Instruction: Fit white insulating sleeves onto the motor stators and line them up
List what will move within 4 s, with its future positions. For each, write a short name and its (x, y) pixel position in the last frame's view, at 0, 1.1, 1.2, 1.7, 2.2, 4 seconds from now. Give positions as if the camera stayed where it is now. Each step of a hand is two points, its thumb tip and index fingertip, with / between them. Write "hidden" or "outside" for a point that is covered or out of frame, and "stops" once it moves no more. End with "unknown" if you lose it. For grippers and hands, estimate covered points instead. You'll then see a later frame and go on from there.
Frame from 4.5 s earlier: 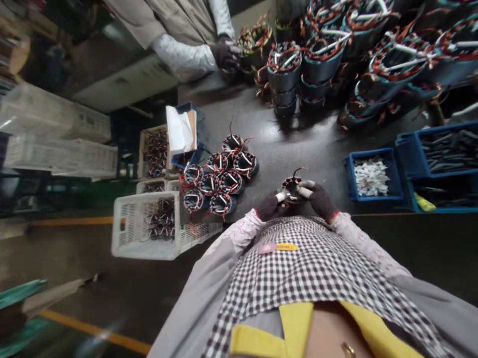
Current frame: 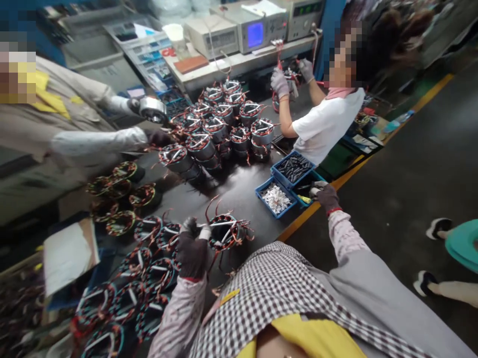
large stator with red lead wires: (223, 233) (221, 243) (218, 243) (224, 238) stops
left hand: (205, 225)/(199, 221) (221, 237)/(224, 227) (214, 235)/(217, 228) (218, 229)/(218, 227) (223, 228)/(222, 228) (228, 231)/(222, 228)
right hand: (313, 190)/(310, 187) (233, 233)/(234, 228) (240, 224)/(245, 218) (247, 220)/(252, 214) (248, 223)/(247, 220) unknown

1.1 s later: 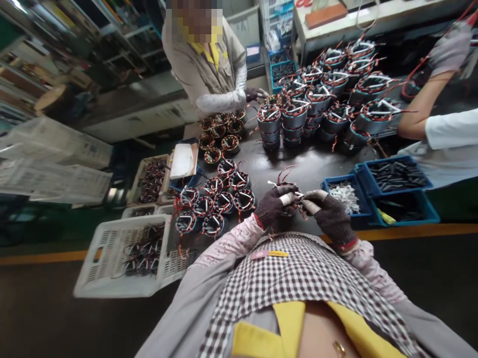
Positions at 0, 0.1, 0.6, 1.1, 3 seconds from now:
right hand: (305, 199)/(305, 197) (316, 196)/(319, 194) (320, 196)/(325, 195) (316, 201)/(313, 198) unknown

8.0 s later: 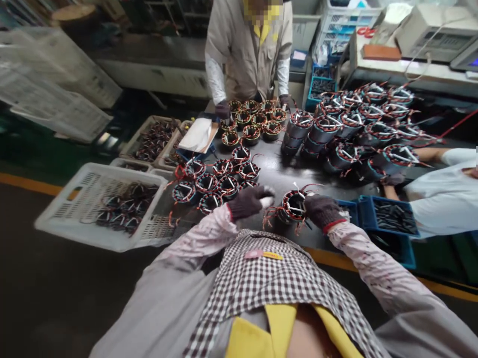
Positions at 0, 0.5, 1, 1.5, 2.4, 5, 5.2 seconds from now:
large stator with red lead wires: (294, 208) (313, 178) stops
small stator with red lead wires: (263, 197) (301, 205) (296, 203) (297, 205) (297, 208) (293, 192) (275, 179)
left hand: (271, 206)/(274, 204) (293, 220)/(296, 213) (292, 217)/(297, 205) (288, 215)/(295, 211) (292, 223)/(295, 221) (289, 190)/(289, 190) (280, 184)/(276, 182)
right hand: (309, 204)/(311, 205) (307, 204)/(309, 200) (298, 195)/(298, 194) (306, 183)/(306, 189) (299, 194)/(297, 192) unknown

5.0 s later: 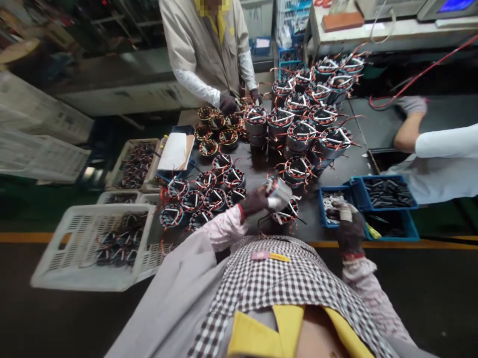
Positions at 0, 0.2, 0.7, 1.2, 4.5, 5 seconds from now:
small stator with red lead wires: (278, 193) (260, 181) (258, 188) stops
stator with white sleeves: (284, 213) (284, 213) (282, 210) (283, 210) (284, 203) (281, 211)
left hand: (274, 191)/(275, 190) (266, 184)/(262, 183) (272, 211)/(274, 194) (272, 204)/(275, 205) (291, 221)/(287, 214) (243, 235)/(241, 231)

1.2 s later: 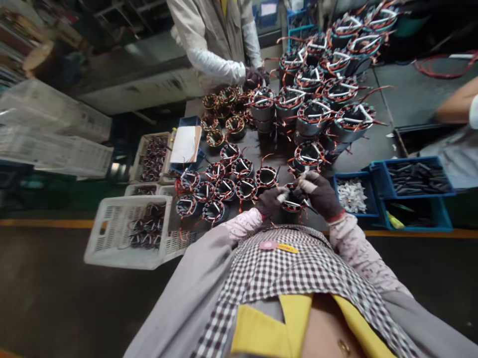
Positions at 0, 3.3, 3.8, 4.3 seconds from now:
left hand: (281, 194)/(284, 195) (301, 211)/(297, 204) (253, 225)/(251, 220) (288, 219)/(287, 204)

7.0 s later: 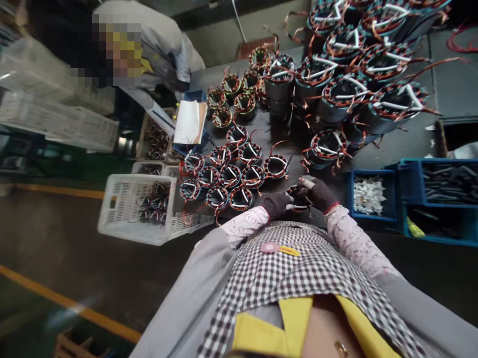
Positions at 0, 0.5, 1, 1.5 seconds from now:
left hand: (293, 207)/(291, 203) (293, 207)/(292, 203) (295, 207)/(293, 205) (299, 197)/(294, 205)
right hand: (299, 177)/(300, 179) (298, 190)/(299, 191) (307, 176)/(309, 180) (300, 195)/(299, 195)

